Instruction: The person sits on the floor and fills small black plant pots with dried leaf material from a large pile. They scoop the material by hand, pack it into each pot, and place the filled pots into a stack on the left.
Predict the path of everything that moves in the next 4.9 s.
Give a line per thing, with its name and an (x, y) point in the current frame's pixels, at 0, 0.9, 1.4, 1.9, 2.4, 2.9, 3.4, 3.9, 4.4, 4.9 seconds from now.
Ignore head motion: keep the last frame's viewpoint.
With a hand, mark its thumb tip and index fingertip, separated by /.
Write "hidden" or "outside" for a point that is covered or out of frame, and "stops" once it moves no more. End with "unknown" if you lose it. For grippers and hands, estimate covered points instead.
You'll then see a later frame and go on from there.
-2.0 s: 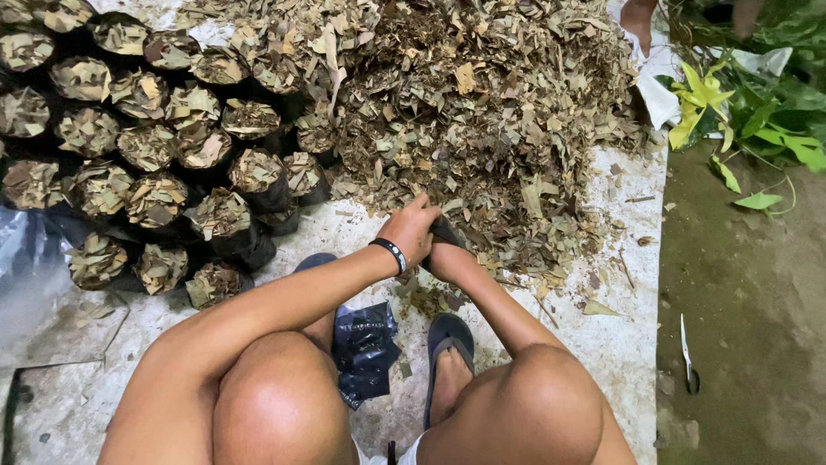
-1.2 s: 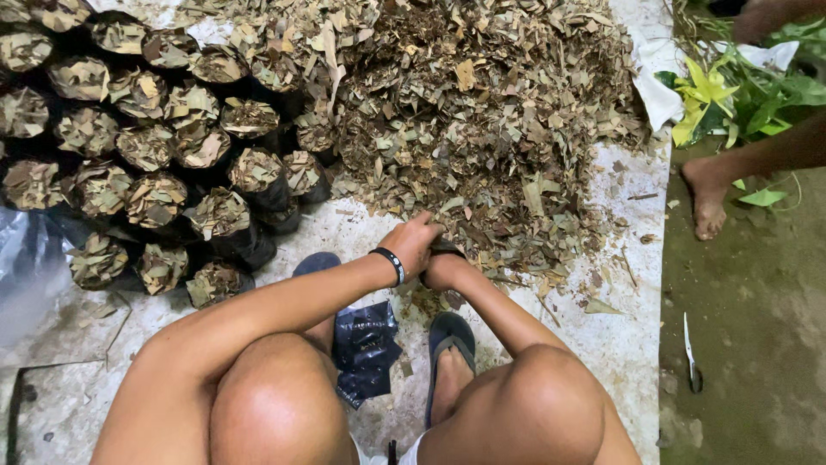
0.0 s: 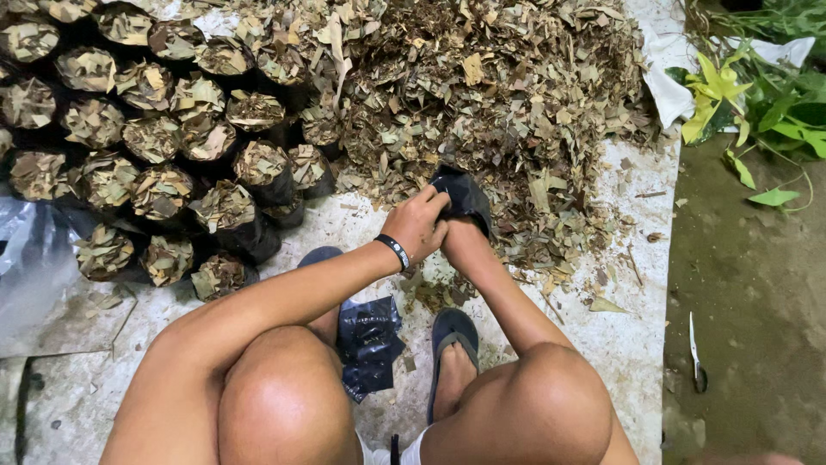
black plastic plant bag: (462, 198) (453, 220) (461, 211) (462, 191) (468, 209) (451, 238) (415, 263) (415, 282) (411, 281) (411, 266)
left hand: (442, 223)/(445, 206) (456, 247)/(461, 241) (455, 253)/(445, 221) (444, 230)/(450, 207) (447, 236)/(452, 222) (435, 244)/(445, 217) (398, 271)/(411, 270) (404, 279)/(410, 266) (397, 279)/(410, 265) (390, 263)/(407, 248)
right hand: (443, 235)/(440, 233) (428, 244)/(426, 233) (464, 203)/(457, 199) (474, 209)/(456, 191) (441, 219)/(441, 205) (434, 269)/(433, 264) (432, 280)/(430, 273) (440, 302)/(432, 294) (442, 307)/(438, 298) (455, 291)/(439, 268)

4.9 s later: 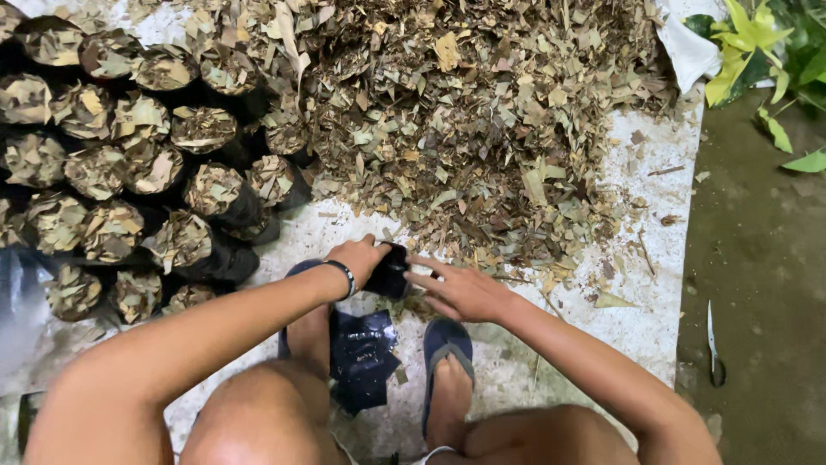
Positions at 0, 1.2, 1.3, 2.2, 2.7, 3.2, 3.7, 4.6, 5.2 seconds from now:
black plastic plant bag: (388, 271) (348, 252) (348, 250) (349, 252) (352, 255) (343, 250) (338, 242) (358, 250) (406, 238)
left hand: (366, 270)/(384, 251) (331, 268)/(333, 231) (331, 268)/(332, 231) (333, 270)/(334, 234) (336, 271)/(339, 235) (328, 269)/(327, 231) (326, 260)/(320, 224) (342, 273)/(347, 231) (390, 258)/(398, 216)
right hand: (434, 302)/(416, 278) (428, 206)/(414, 141) (435, 208)/(418, 155) (447, 226)/(434, 192) (460, 292)/(444, 270) (412, 333)/(389, 304) (411, 258)/(406, 234) (443, 221)/(438, 163) (466, 222)/(447, 197)

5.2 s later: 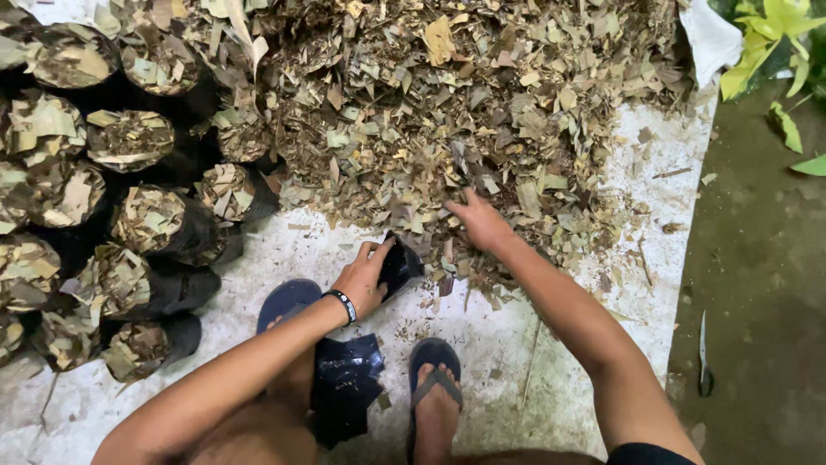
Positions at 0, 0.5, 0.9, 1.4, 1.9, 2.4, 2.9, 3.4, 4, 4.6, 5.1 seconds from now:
black plastic plant bag: (400, 264) (397, 279) (394, 281) (392, 281) (388, 266) (383, 276) (408, 263) (408, 253) (404, 243) (422, 258) (421, 256)
handful of dried leaves: hidden hidden hidden hidden hidden hidden hidden hidden (485, 204) (459, 214) (434, 237)
left hand: (381, 287)/(390, 237) (380, 300)/(385, 250) (377, 303)/(382, 252) (377, 303)/(383, 250) (374, 292)/(377, 237) (371, 297)/(375, 245) (387, 287)/(403, 243) (384, 264)/(405, 235) (383, 250)/(401, 223) (401, 260)/(409, 249) (413, 254)/(417, 228)
right hand: (465, 228)/(445, 199) (476, 199)/(498, 151) (472, 293)/(489, 283) (462, 234)/(466, 208) (414, 315)/(408, 279) (464, 210)/(477, 171) (461, 237)/(443, 188) (465, 242)/(443, 221) (481, 218)/(483, 191) (472, 215)/(469, 204) (429, 247)/(451, 225)

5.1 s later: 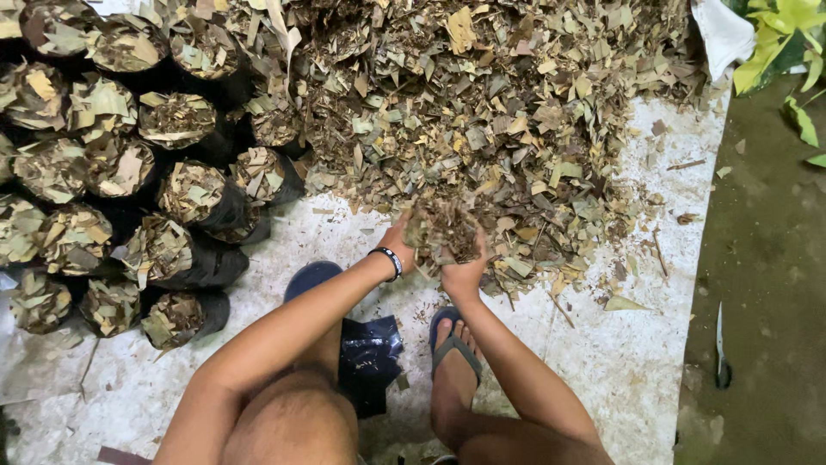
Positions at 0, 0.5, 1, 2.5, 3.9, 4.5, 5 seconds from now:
handful of dried leaves: (447, 231) (432, 243) (429, 236) (425, 249) (421, 251) (421, 250) hidden
left hand: (425, 250)/(429, 225) (419, 241)/(419, 216) (414, 261)/(421, 219) (416, 259)/(422, 217) (414, 265)/(417, 218) (407, 267)/(418, 217) (405, 270)/(416, 219)
right hand: (442, 241)/(462, 221) (430, 259)/(432, 225) (433, 252)/(437, 243) (418, 249)/(420, 250) (426, 268)/(416, 242) (423, 263)/(422, 249) (419, 248)/(422, 247)

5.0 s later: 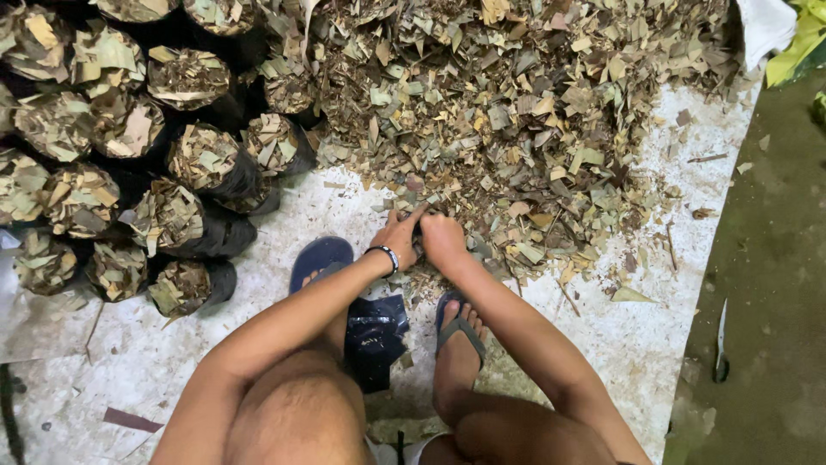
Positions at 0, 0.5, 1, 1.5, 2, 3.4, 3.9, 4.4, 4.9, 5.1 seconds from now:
black plastic plant bag: (425, 238) (430, 236) (425, 232) (426, 225) (431, 233) (424, 220) (441, 234) (439, 239) (433, 242) (428, 245)
left hand: (411, 253)/(426, 201) (405, 255)/(426, 208) (399, 247)/(419, 218) (405, 246)/(412, 216) (413, 248)/(422, 215) (412, 236)/(411, 189) (427, 248)/(429, 202) (412, 229)/(430, 215) (411, 230)/(420, 225) (414, 239)/(424, 221)
right hand: (426, 230)/(429, 229) (490, 213)/(495, 191) (445, 232)/(455, 234) (433, 264)/(415, 232) (456, 252)/(437, 231) (492, 204)/(482, 191) (478, 233)/(472, 231) (461, 247)/(468, 247) (457, 256)/(462, 255) (449, 261)/(454, 259)

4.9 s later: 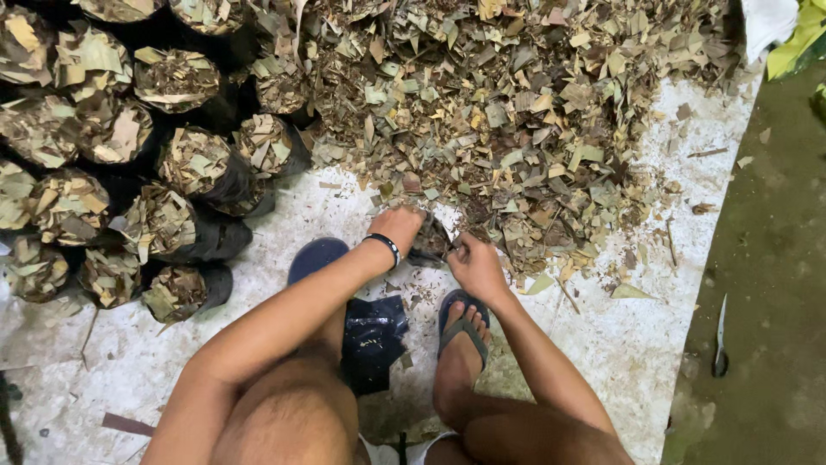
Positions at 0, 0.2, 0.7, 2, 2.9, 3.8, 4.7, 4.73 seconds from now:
handful of dried leaves: hidden hidden hidden hidden hidden (488, 198) (419, 238) (419, 238)
left hand: (406, 227)/(415, 221) (409, 236)/(420, 217) (410, 236)/(423, 210) (401, 246)/(427, 221) (402, 249)/(426, 216) (414, 249)/(422, 210) (406, 247)/(408, 240) (406, 246)/(409, 239)
right hand: (453, 254)/(458, 252) (445, 258)/(451, 257) (442, 258)/(446, 253) (452, 258)/(451, 247) (460, 218)/(462, 150) (467, 200)/(480, 191) (434, 261)/(433, 256) (434, 261)/(433, 255)

